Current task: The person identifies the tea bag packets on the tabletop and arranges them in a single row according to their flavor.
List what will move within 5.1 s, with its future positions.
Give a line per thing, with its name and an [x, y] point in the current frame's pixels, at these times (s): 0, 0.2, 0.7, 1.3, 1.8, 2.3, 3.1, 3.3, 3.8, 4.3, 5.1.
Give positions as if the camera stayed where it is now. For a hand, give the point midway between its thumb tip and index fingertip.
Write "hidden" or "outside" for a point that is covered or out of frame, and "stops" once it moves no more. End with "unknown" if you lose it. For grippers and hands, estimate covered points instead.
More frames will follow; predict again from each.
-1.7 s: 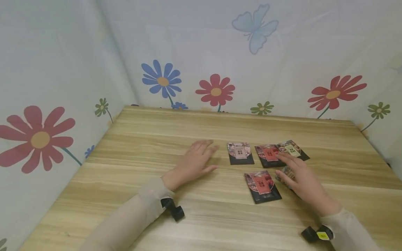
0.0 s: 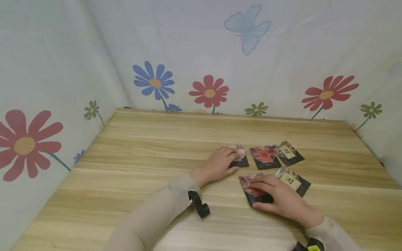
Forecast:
tea packet with pale pink label: [236, 156] [235, 157] [233, 159] [226, 163] [218, 165] [211, 167] [199, 173] [197, 174] [195, 176] stops
tea packet with red label: [257, 189] [256, 189] [257, 189] [256, 189] [256, 189] [256, 189] [256, 189] [256, 189] [256, 190] [253, 188] [247, 184]
left hand: [235, 160] [234, 161] [233, 163] [224, 167] [217, 170] [210, 172] [198, 179] [197, 180] [194, 182] stops
right hand: [246, 193] [246, 193] [246, 193] [246, 193] [245, 193] [246, 193] [245, 193] [245, 193] [245, 193] [242, 191] [235, 185]

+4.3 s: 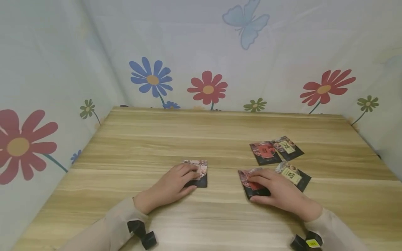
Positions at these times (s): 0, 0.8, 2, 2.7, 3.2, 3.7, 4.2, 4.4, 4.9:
tea packet with red label: [254, 184] [248, 180] [239, 176] [232, 174] [226, 174] [222, 174] stops
right hand: [244, 187] [236, 182] [227, 178] [219, 176] [213, 175] [209, 176] [209, 175] [216, 169] [242, 158]

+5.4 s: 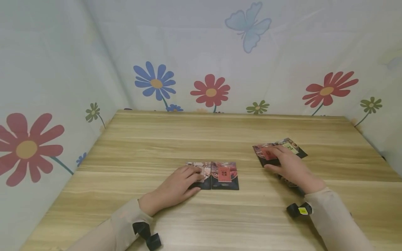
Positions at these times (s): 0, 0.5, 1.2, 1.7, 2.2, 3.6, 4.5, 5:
tea packet with red label: [268, 155] [268, 155] [266, 157] [262, 160] [260, 161] [254, 168] [251, 173] [250, 174]
right hand: [259, 156] [260, 158] [257, 161] [255, 163] [253, 164] [247, 171] [244, 176] [242, 178]

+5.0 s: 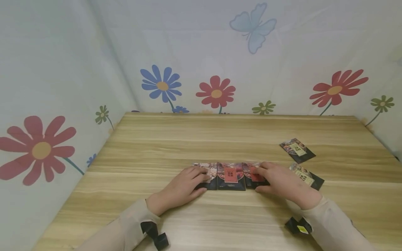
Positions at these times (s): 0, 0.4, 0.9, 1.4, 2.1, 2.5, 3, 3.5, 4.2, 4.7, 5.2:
tea packet with yellow label: [305, 179] [305, 179] [305, 179] [305, 179] [303, 180] [302, 180] [301, 179] [299, 178] [293, 177] [290, 177] [287, 177]
right hand: [249, 178] [248, 178] [255, 175] [267, 173] [287, 180] [290, 180] [288, 178] [285, 177] [282, 175] [278, 175] [276, 174]

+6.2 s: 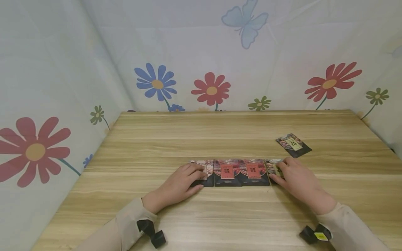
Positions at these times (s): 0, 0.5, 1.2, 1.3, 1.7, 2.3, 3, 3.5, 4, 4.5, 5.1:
tea packet with yellow label: [293, 145] [293, 145] [293, 145] [293, 145] [293, 145] [293, 145] [292, 145] [293, 145] [293, 146] [295, 150] [296, 153]
right hand: [269, 170] [268, 171] [268, 172] [268, 171] [269, 167] [282, 155] [282, 147] [283, 148] [283, 148] [284, 151] [286, 155]

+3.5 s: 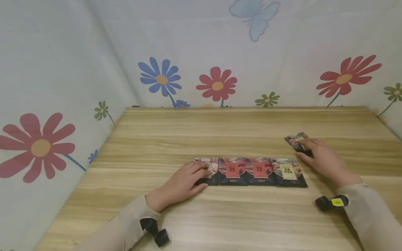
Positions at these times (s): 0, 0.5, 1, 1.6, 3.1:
tea packet with yellow label: [302, 144] [303, 145] [304, 149] [306, 153] hidden
right hand: [291, 147] [291, 147] [293, 150] [295, 154] unknown

